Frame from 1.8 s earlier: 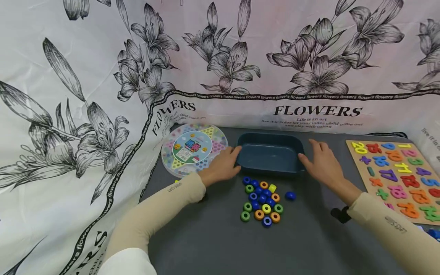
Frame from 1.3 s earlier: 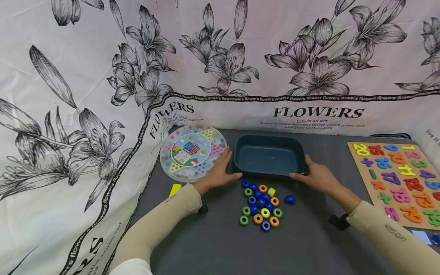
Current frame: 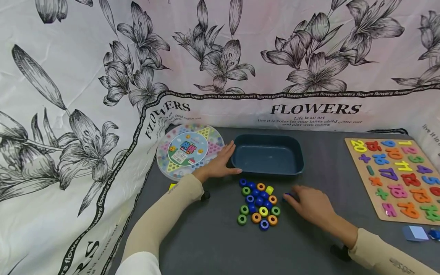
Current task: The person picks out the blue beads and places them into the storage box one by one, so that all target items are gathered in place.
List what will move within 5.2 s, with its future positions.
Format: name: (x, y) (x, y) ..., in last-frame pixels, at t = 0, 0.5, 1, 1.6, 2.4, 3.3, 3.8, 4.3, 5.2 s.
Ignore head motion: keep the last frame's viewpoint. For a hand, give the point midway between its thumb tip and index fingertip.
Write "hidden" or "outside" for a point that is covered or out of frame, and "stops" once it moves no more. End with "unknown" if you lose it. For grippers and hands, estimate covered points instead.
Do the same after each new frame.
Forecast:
blue bead: (288, 196) (287, 197) (283, 197) (263, 144) (286, 138) (275, 148) stops
blue bead: (264, 196) (264, 196) (264, 196) (264, 196) (264, 196) (264, 196) (263, 193) (261, 190) (289, 139)
right hand: (290, 193) (289, 202) (282, 197) (264, 145) (285, 140) (268, 156) (264, 197) (261, 191) (286, 141)

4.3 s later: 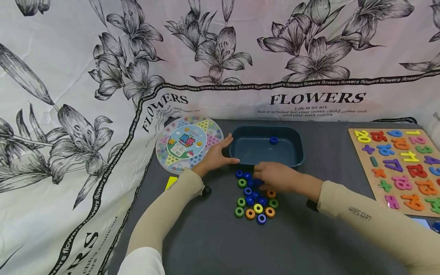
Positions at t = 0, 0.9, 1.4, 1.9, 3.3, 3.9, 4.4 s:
blue bead: (259, 183) (288, 131) (286, 134) (268, 147) stops
blue bead: (255, 196) (255, 196) (255, 196) (255, 196) (273, 143) (290, 132) (285, 156)
right hand: (258, 184) (285, 133) (284, 135) (260, 175) (272, 146) (290, 131) (290, 127)

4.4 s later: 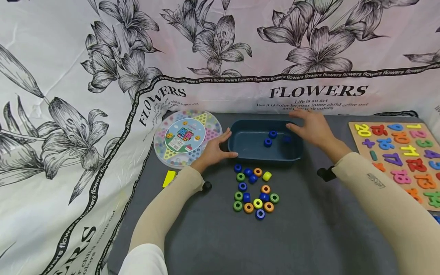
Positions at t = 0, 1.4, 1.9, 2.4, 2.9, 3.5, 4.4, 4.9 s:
blue bead: (264, 197) hidden (253, 186) (287, 126) (299, 114) (288, 145) stops
right hand: (290, 121) (262, 201) (254, 188) (285, 128) (298, 115) (295, 116) (258, 184) (250, 188)

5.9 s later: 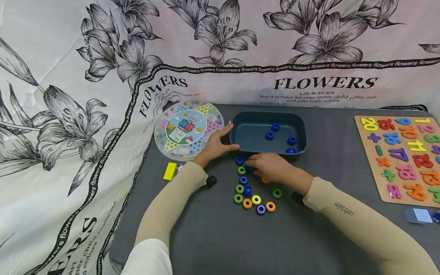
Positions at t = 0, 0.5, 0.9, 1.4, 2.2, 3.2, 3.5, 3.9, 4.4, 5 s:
blue bead: (250, 167) (252, 154) (287, 120) (286, 120) hidden (288, 126) stops
blue bead: (247, 191) (247, 191) (247, 191) (247, 191) (247, 191) (245, 180) (272, 129) (290, 121) (288, 118) (286, 117)
right hand: (252, 170) (253, 155) (285, 121) (285, 121) (268, 138) (246, 182) (270, 133) (290, 121) (288, 118) (286, 117)

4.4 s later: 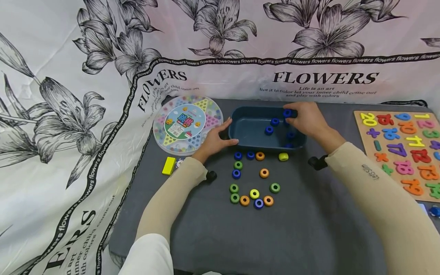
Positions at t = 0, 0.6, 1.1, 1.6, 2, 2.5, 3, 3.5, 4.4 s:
blue bead: (287, 113) (285, 112) (285, 126) stops
blue bead: (236, 174) (236, 174) (236, 174) (235, 178) (244, 160) (284, 113) (286, 112) (283, 109) (245, 122)
right hand: (287, 114) (285, 112) (249, 153) (236, 180) (241, 162) (282, 114) (285, 112) (283, 108) (254, 148)

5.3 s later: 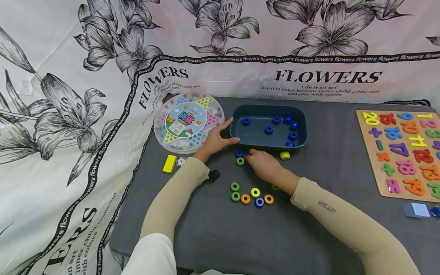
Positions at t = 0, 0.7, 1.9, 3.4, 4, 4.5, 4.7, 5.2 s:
blue bead: hidden (246, 168) (283, 114) (278, 117) (270, 121) (270, 121) (270, 121) hidden
blue bead: (239, 154) (239, 154) (239, 154) (239, 154) (239, 154) (246, 144) (249, 141) (258, 131)
right hand: (252, 161) (246, 170) (281, 114) (274, 117) (244, 152) (241, 159) (241, 163) (256, 131)

